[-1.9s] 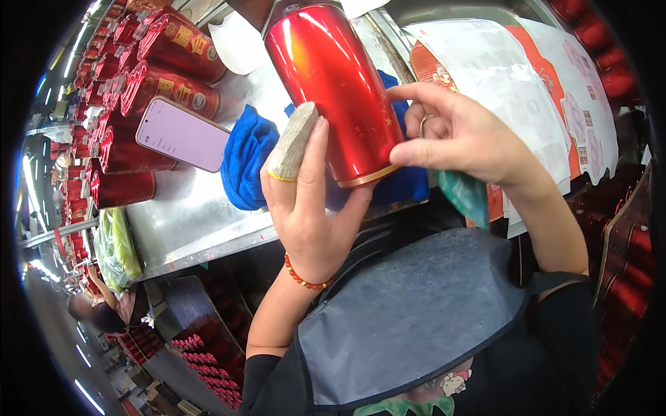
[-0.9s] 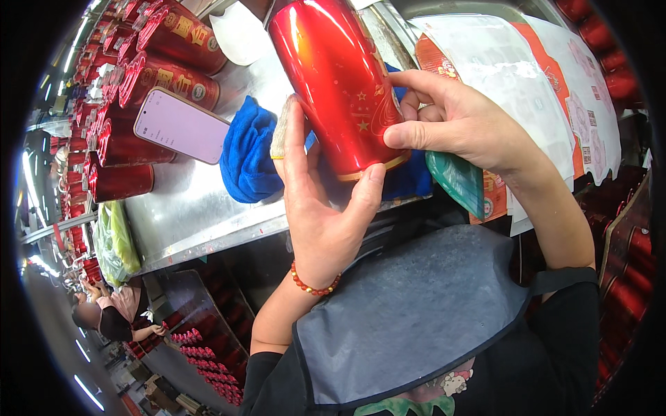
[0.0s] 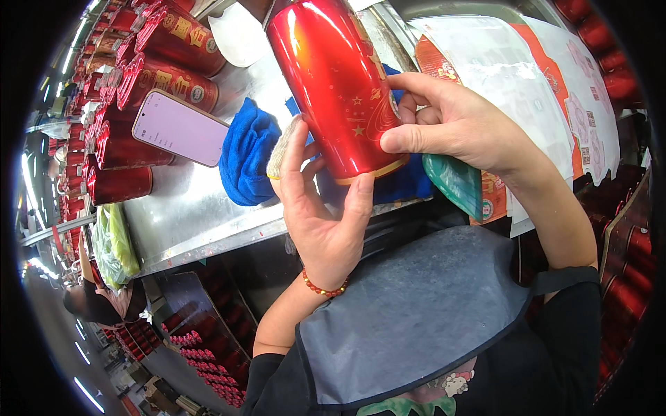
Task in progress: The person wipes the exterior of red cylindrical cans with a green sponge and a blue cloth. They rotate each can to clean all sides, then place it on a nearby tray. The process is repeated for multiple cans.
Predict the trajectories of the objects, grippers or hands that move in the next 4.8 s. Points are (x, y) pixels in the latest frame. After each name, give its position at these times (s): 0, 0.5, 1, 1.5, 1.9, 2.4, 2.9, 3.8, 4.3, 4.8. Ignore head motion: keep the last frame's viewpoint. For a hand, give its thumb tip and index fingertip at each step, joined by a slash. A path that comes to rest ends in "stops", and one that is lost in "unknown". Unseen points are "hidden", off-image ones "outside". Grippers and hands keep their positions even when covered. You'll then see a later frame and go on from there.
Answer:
green scraper: (455, 182) (454, 182) (442, 85) (430, 82) (430, 83) (426, 58) (422, 52) (467, 112) (574, 189) (574, 187)
clear decal with gold print: hidden hidden hidden hidden hidden hidden hidden (604, 156) (589, 156) (592, 158)
left hand: (368, 178)/(297, 120) (371, 178)/(295, 120) (351, 212)/(352, 191) (376, 198)/(397, 191) (369, 211)/(382, 194) (367, 213)/(371, 192) (370, 208)/(373, 185) (368, 183)/(375, 160) (383, 188)/(396, 169) (390, 186)/(400, 159)
right hand: (380, 143)/(372, 96) (380, 143)/(372, 97) (359, 63)/(355, 53) (335, 73)/(342, 56) (338, 73)/(346, 53) (344, 40)/(347, 49) (344, 38)/(349, 51) (422, 42)/(416, 52) (587, 156)/(574, 172) (581, 158)/(576, 165)

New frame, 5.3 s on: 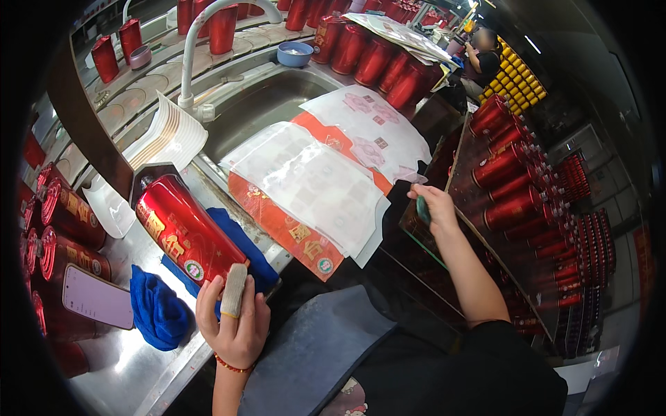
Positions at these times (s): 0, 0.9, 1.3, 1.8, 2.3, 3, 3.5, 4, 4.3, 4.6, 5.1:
green scraper: (423, 210) (294, 116) (300, 114) (307, 127) (265, 194) (218, 168) (279, 248) (276, 255) (279, 256) (280, 246) (282, 244)
clear decal with gold print: (408, 177) (269, 120) (277, 109) (224, 149) (169, 267) (183, 248) (191, 243) (191, 245) stops
left hand: (251, 298)/(246, 279) (250, 276)/(207, 242) (253, 279)/(188, 244) (252, 272)/(165, 249) (250, 276)/(163, 246) (199, 243)/(161, 224) (175, 227)/(161, 212) (176, 208)/(169, 207) (175, 211)/(168, 204) (178, 240)/(165, 222) (201, 268)/(175, 242)
right hand: (414, 183)/(411, 187) (275, 118)/(272, 117) (287, 113)/(295, 103) (264, 121)/(251, 124) (215, 216)/(201, 214) (164, 170)/(164, 143) (225, 244)/(210, 208) (223, 248)/(211, 211) (227, 254)/(212, 212) (224, 239)/(213, 209) (227, 238)/(218, 211)

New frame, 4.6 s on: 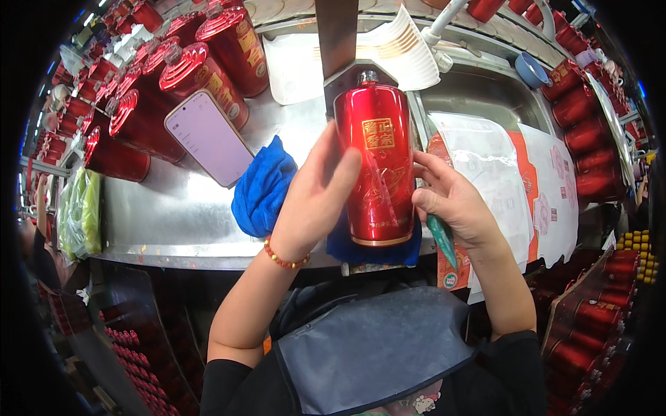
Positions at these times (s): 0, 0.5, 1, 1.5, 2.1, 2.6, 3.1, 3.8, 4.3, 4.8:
green scraper: (441, 238) (444, 238) (449, 229) (442, 230) (440, 231) (457, 177) (420, 67) (450, 160) (414, 258) (385, 262)
clear decal with gold print: (383, 177) (387, 176) (392, 176) (390, 177) (388, 175) (386, 181) (382, 180) (376, 179) (392, 178) (398, 177)
left hand: (360, 155)/(348, 126) (355, 194)/(341, 149) (353, 179)/(351, 149) (365, 183)/(355, 148) (366, 182)/(355, 152) (389, 223)/(349, 148) unknown
right hand: (408, 193)/(401, 151) (410, 194)/(404, 157) (418, 183)/(405, 159) (409, 182)/(401, 158) (406, 181)/(397, 157) (459, 132)/(436, 132) (413, 86)/(412, 55) (441, 165)/(439, 146) (437, 256)/(417, 241) (414, 266)/(382, 247)

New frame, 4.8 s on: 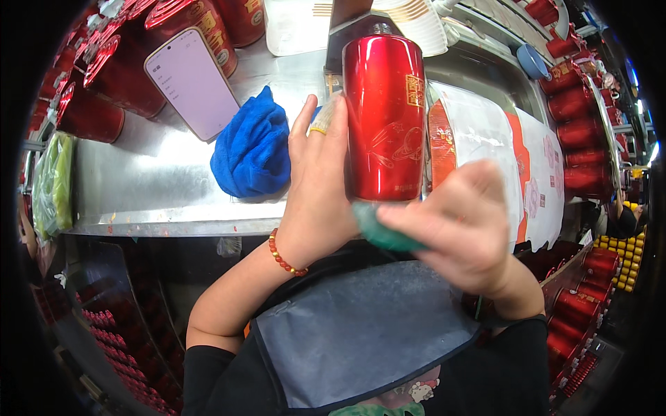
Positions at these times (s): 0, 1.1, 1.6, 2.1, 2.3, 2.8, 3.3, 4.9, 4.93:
red bottle with gold decoration: (384, 116) (367, 120) (374, 123) (368, 123) (364, 125) (373, 122) (377, 121) stops
green scraper: (387, 229) (457, 149) (454, 67) (412, 144) (453, 129) (443, 135) (443, 91) (390, 203) (392, 215)
clear decal with gold print: (403, 138) (366, 137) (388, 143) (365, 140) (362, 145) (379, 145) (396, 146) (391, 141) (394, 141)
left hand: (386, 193)/(341, 94) (369, 206)/(347, 114) (371, 206)/(339, 105) (366, 213)/(342, 115) (367, 213)/(344, 117) (372, 206)/(343, 109) (380, 198)/(344, 93) (374, 195)/(341, 102) (374, 194)/(341, 102)
right hand: (416, 235)/(388, 212) (445, 161)/(450, 142) (450, 74)/(447, 52) (413, 157)/(411, 134) (444, 146)/(447, 118) (437, 151)/(438, 126) (443, 105)/(438, 84) (419, 204)/(408, 185) (419, 199)/(411, 182)

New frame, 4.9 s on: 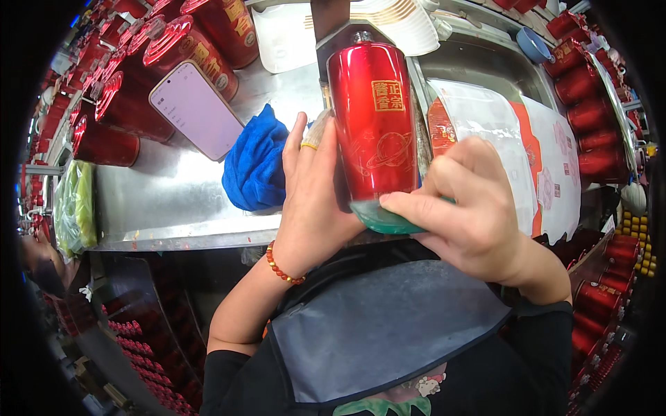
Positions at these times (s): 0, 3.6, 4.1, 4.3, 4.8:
green scraper: (387, 218) hidden hidden outside outside

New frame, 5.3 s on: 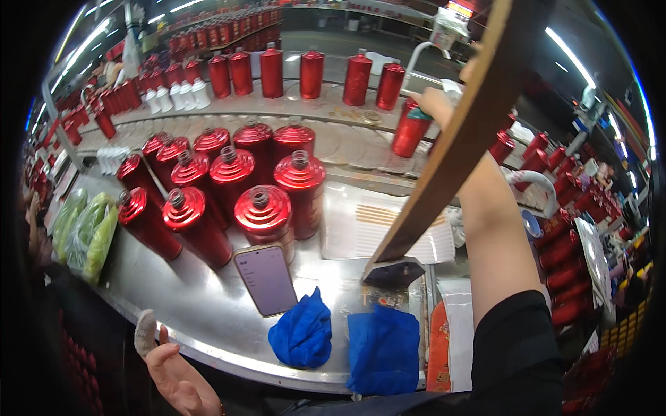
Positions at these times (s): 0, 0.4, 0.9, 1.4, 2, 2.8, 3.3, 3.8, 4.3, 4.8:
plain red bottle: (411, 127) (356, 202) (415, 351) (383, 324) (353, 319) (360, 320) (364, 321) (352, 309) (348, 298) (354, 291)
green scraper: (419, 113) (498, 147) (477, 326) (435, 332) (482, 292) (472, 273) (490, 294) (497, 346) outside (460, 412)
white translucent cover sheet: (456, 328) (456, 328) (456, 328) (456, 328) (461, 347) (468, 340) (469, 342) (464, 355) outside (439, 411)
left hand: (182, 390)/(164, 340) (339, 392)/(332, 349) (437, 369)/(397, 294) (401, 308)/(385, 276) (370, 367)/(349, 320) unknown
right hand: (415, 94)/(429, 91) (480, 102)/(487, 99) (443, 294)/(439, 292) (409, 298)/(399, 288) (467, 279)/(464, 274) (453, 270)/(455, 272) (478, 280)/(474, 276) (481, 331)/(482, 314) outside/(531, 415) (468, 399)/(472, 394)

